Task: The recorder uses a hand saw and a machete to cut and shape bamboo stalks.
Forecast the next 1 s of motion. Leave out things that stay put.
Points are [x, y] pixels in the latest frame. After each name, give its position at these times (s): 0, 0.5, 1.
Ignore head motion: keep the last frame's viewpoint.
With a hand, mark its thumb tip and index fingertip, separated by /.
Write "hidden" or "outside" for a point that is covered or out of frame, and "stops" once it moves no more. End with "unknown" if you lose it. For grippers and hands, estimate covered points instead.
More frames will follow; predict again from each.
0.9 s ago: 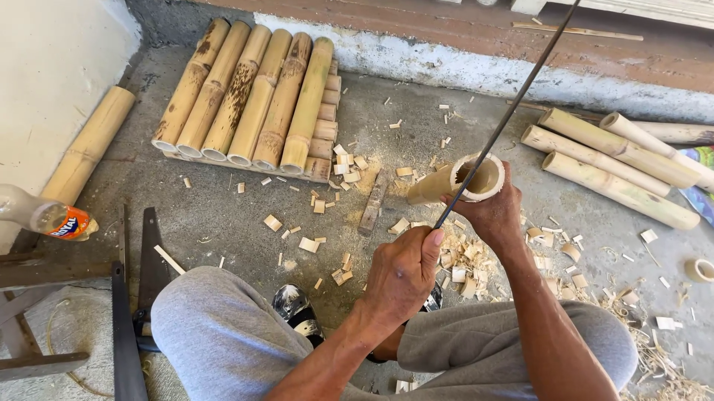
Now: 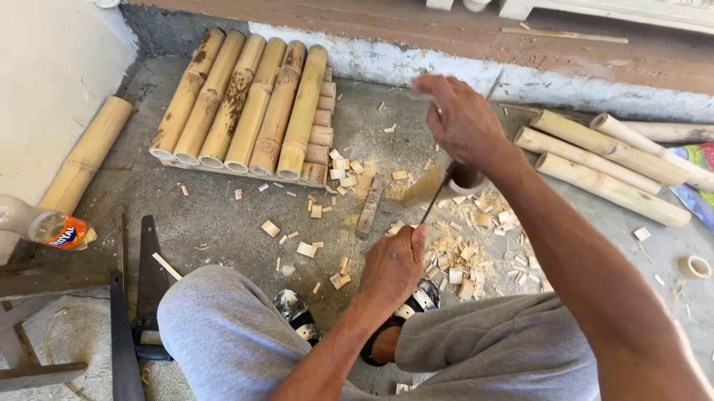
machete with wooden handle: [448, 175] [450, 196] [449, 190]
notched hollow bamboo tube: [442, 185] [464, 185] [466, 187]
left hand: [425, 234]/[419, 255] [423, 228]/[432, 258] [419, 239]/[436, 267]
right hand: [437, 102]/[426, 81] [450, 209]/[466, 178] [457, 207]/[473, 171]

